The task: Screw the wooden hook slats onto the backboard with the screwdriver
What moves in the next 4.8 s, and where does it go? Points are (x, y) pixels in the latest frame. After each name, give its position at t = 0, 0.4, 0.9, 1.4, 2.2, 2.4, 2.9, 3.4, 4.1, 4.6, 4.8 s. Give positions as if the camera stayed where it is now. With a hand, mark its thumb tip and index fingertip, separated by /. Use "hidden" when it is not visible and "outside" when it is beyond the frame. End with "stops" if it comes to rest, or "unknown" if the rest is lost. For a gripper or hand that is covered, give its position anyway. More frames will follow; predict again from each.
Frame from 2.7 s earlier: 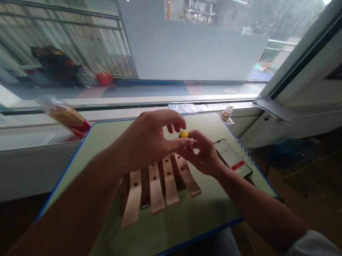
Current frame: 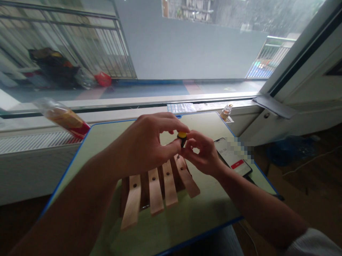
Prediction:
left hand: (182, 141)/(191, 136) (182, 138)/(184, 135) (184, 140)/(181, 135) (188, 144)/(185, 136) (189, 143)/(194, 137) (188, 142)/(194, 135) (186, 138)/(192, 132) (186, 138)/(191, 131) (187, 138)/(190, 132) (182, 145)/(189, 125) (172, 151)/(176, 145)
right hand: (178, 154)/(183, 144) (179, 153)/(179, 140) (175, 154)/(184, 143) (176, 155)/(183, 144) (178, 152)/(182, 150) (178, 150)/(184, 154) (178, 149)/(183, 153) (178, 148)/(181, 151) stops

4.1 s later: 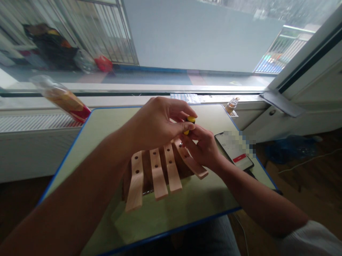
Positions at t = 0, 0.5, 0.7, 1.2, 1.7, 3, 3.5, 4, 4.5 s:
yellow and black screwdriver: (189, 125) (189, 127) (189, 131) (188, 129) (186, 128) (187, 126) (186, 128) (184, 127) (182, 127)
wooden backboard with hook slats: (160, 169) (160, 169) (160, 169) (158, 169) (159, 168) (158, 169) (160, 168) (157, 161) (156, 161)
left hand: (193, 126)/(197, 120) (188, 133)/(196, 113) (176, 139)/(180, 134) (175, 140)/(182, 140) (181, 132)/(185, 121) (179, 140)/(180, 132) (166, 141)/(164, 143) (164, 139)/(167, 139) (162, 139)/(166, 138)
right hand: (182, 136)/(185, 140) (182, 138)/(184, 140) (180, 140)/(183, 141) (180, 139)/(185, 139) (179, 139)/(188, 141) (184, 134)/(184, 124) (190, 130)/(176, 123) (185, 123)/(184, 122) (186, 126)/(173, 121)

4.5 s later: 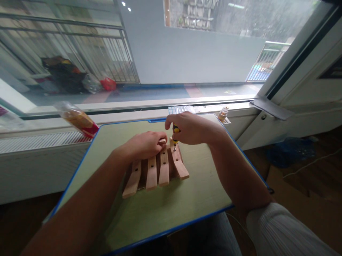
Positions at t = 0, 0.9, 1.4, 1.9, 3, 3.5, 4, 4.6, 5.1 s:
yellow and black screwdriver: (175, 135) (175, 143) (175, 136) (174, 148) hidden (174, 137) (175, 138) stops
right hand: (178, 134)/(168, 131) (171, 134)/(172, 131) (179, 139)/(171, 135) (172, 133)/(170, 131) (172, 135)/(169, 131) (177, 138)/(169, 134) (174, 134)/(172, 132) (176, 136)/(173, 134) (177, 142)/(170, 139)

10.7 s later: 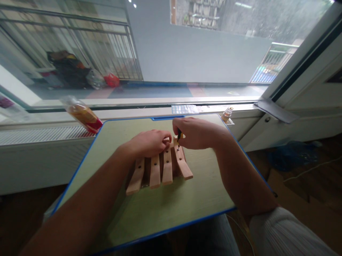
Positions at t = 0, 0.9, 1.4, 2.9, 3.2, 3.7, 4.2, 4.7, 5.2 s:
yellow and black screwdriver: (180, 135) (181, 135) (179, 136) (180, 136) (179, 142) (180, 137) (180, 140) (180, 138) (182, 137)

